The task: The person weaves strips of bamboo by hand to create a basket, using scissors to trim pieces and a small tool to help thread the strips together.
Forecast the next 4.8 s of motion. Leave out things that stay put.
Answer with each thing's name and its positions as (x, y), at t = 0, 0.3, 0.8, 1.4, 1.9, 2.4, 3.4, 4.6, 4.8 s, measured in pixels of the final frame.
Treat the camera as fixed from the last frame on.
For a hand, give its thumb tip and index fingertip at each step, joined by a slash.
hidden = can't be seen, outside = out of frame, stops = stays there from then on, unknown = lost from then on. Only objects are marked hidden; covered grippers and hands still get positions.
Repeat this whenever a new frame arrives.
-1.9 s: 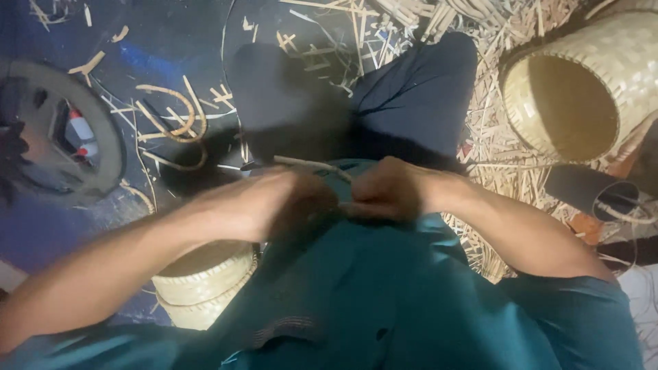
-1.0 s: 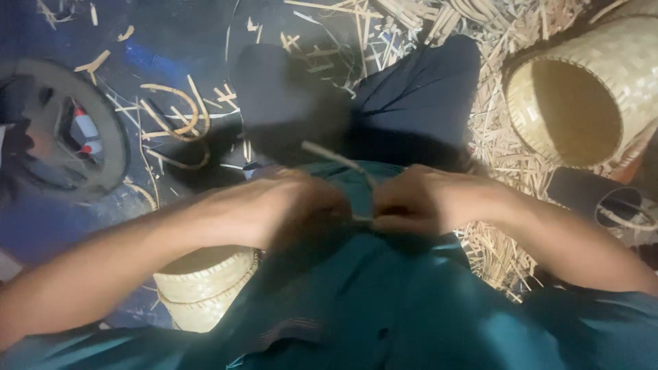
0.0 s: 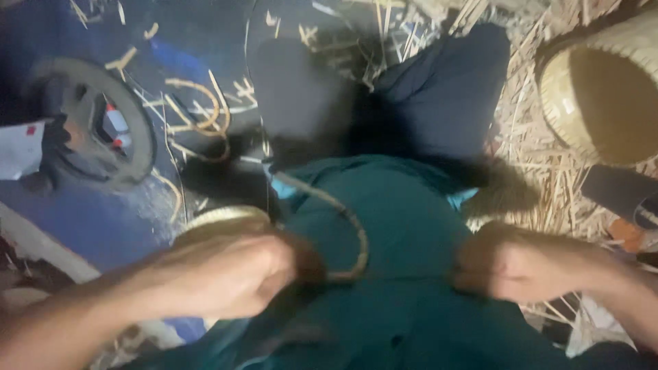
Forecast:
wrapped U-shaped rattan handle: (363, 249) (377, 207) (392, 228) (455, 156) (498, 95) (488, 92) (391, 126) (379, 29) (360, 28)
thin bamboo binding strip: (411, 276) hidden hidden hidden (466, 169) (464, 173) (477, 139) (487, 30) (476, 19)
left hand: (264, 274)/(282, 274) (297, 222)/(329, 216) (337, 278)/(348, 265) (432, 167)/(449, 144) (479, 130)/(479, 86) (475, 126)/(468, 101) (397, 88)/(393, 100) (362, 40)/(364, 13) (348, 35)/(345, 9)
right hand: (457, 285)/(471, 279) (388, 251)/(386, 231) (381, 286)/(397, 273) (447, 193)/(449, 192) (500, 123)/(485, 99) (495, 119)/(481, 113) (378, 147)/(389, 148) (462, 186)/(464, 179) (449, 174)/(451, 164)

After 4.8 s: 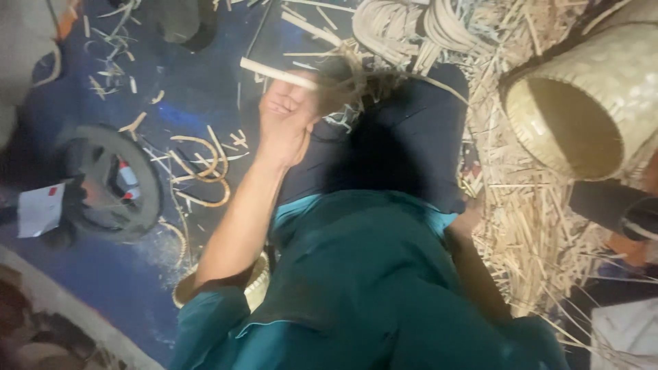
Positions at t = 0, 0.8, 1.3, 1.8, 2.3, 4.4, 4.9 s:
wrapped U-shaped rattan handle: (329, 90) (400, 114) (384, 120) (198, 147) hidden (213, 186) (213, 186)
thin bamboo binding strip: (427, 80) (418, 102) (403, 114) hidden hidden hidden (436, 101)
yellow-handled scissors: hidden (435, 189) (416, 172) (393, 182) (347, 112) (353, 138) (353, 138)
bundle of bent rattan handles: (452, 25) (452, 25) (452, 25) (452, 25) (452, 25) (418, 59) (386, 77)
left hand: (319, 97)/(315, 76) (393, 126)/(394, 116) (375, 135)/(375, 126) (192, 136)/(187, 131) (261, 236)/(264, 206) (286, 172)/(282, 169) (380, 108)/(373, 80)
right hand: (435, 206)/(436, 196) (419, 205)/(456, 179) (405, 190)/(436, 180) (403, 194)/(419, 174) (357, 126)/(373, 124) (384, 62)/(392, 54) (411, 131)/(414, 111)

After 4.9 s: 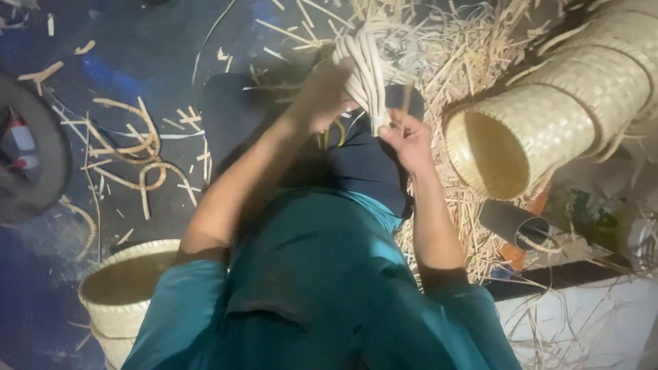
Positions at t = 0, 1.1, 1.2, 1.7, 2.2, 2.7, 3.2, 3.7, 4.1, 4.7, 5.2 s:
thin bamboo binding strip: (406, 105) (403, 90) (414, 102) (411, 53) (413, 52) (416, 51) (418, 51) (408, 75) (400, 96) (444, 111) (445, 110)
bundle of bent rattan handles: (364, 72) (332, 89) (340, 92) (314, 101) (309, 113) (301, 91) (312, 77) (323, 89) (298, 87) stops
bundle of bent rattan handles: (349, 35) (349, 35) (349, 35) (349, 35) (372, 47) (406, 48) (398, 58) (387, 75) (364, 90) (386, 89) (383, 91)
left hand: (356, 102)/(353, 72) (332, 96)/(321, 66) (338, 101)/(338, 75) (316, 108)/(317, 77) (282, 110)/(298, 105) (261, 95)/(283, 86) (276, 87)/(266, 74) (312, 68)/(317, 59) (346, 89)/(353, 68) (373, 104)/(392, 88) (381, 113)/(389, 89)
right hand: (380, 130)/(384, 111) (376, 115)/(375, 111) (385, 114)/(386, 109) (403, 82)/(411, 75) (378, 79)/(388, 69) (413, 77)/(414, 64) (390, 103)/(396, 85) (377, 107)/(377, 106) (374, 126)/(376, 111) (418, 117)/(405, 109) (401, 123)/(401, 110)

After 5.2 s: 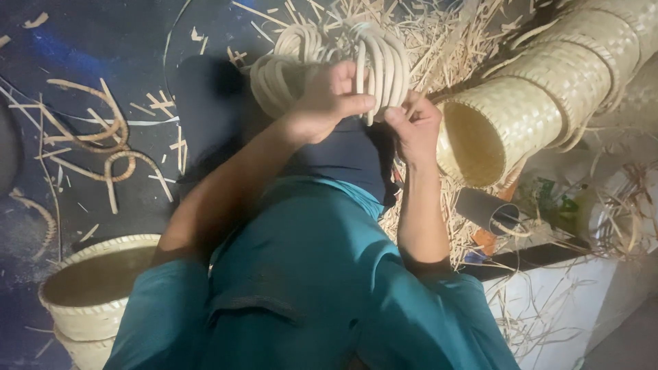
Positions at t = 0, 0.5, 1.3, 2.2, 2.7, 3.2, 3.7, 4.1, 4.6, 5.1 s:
plain U-shaped rattan handle: hidden (400, 58) (449, 74) (378, 91) (333, 98) (327, 108) (347, 124) (341, 108) (338, 111) (340, 113)
thin bamboo binding strip: (432, 99) (433, 98) hidden (424, 57) (426, 76) (478, 106) (389, 143) (398, 109) (378, 119) (376, 120)
bundle of bent rattan handles: (380, 72) (370, 70) (367, 59) (352, 39) stops
left hand: (371, 99)/(379, 76) (358, 94)/(378, 81) (372, 96)/(365, 77) (374, 103)/(368, 87) (336, 98)/(349, 87) (360, 113)/(364, 100) (381, 129)/(380, 127) (364, 115)/(364, 106) (358, 117)/(355, 118) (364, 120)/(357, 123)
right hand: (390, 111)/(390, 98) (405, 104)/(395, 99) (425, 122)/(419, 114) (389, 123)/(390, 114) (407, 119)/(406, 111) (436, 147)/(424, 139) (383, 155)/(388, 138) (414, 116)/(413, 113) (389, 125)/(385, 117) (386, 125)/(378, 120)

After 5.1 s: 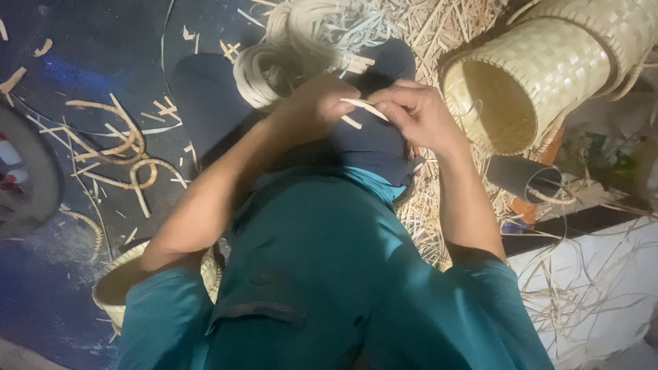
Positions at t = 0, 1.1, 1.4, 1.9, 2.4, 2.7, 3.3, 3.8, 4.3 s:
plain U-shaped rattan handle: (327, 102) (317, 99) (317, 103) (323, 105) (321, 95) (321, 95) (325, 95) (326, 101) (343, 109)
thin bamboo binding strip: (368, 103) (375, 97) (379, 101) (358, 103) (376, 95) (359, 93) (347, 123) (361, 148) (424, 95)
left hand: (354, 105)/(348, 109) (342, 102)/(340, 100) (345, 106)/(346, 102) (347, 108)/(344, 110) (341, 95)/(342, 91) (340, 95)/(343, 91) (340, 100)/(340, 94) (346, 105)/(344, 105) (350, 111)/(359, 118)
right hand: (380, 106)/(371, 101) (406, 116)/(403, 106) (404, 101)/(396, 92) (366, 106)/(358, 100) (399, 111)/(393, 99) (368, 107)/(367, 92) (350, 130)/(343, 127) (358, 116)/(351, 114) (353, 94)/(355, 103)

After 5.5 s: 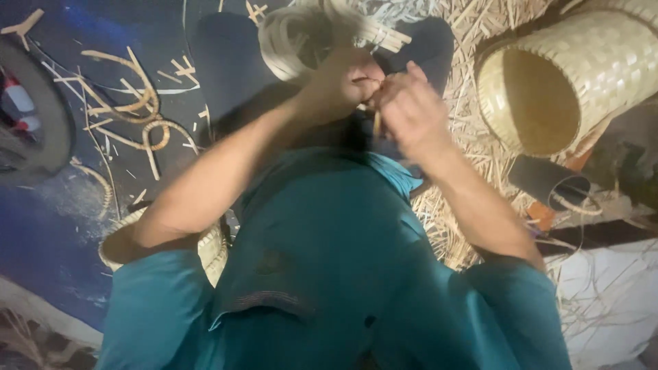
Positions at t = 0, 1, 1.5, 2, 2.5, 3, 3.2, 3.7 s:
plain U-shaped rattan handle: (350, 82) (368, 99) (360, 89) (365, 103) (375, 107) (361, 87) (359, 87) (365, 93)
thin bamboo binding strip: (377, 120) (445, 83) (376, 124) (422, 116) (441, 107) (444, 98) (393, 125) (397, 139)
left hand: (374, 83)/(377, 85) (379, 102)/(390, 98) (370, 90)/(379, 88) (376, 110)/(376, 104) (379, 112)/(388, 102) (369, 89)/(372, 87) (370, 89)/(375, 91) (374, 98)/(380, 94)
right hand: (378, 103)/(378, 96) (392, 92)/(389, 117) (397, 116)/(398, 105) (387, 91)/(390, 91) (384, 88)/(384, 110) (461, 99)/(458, 105) (482, 85)/(488, 88) (383, 114)/(383, 105)

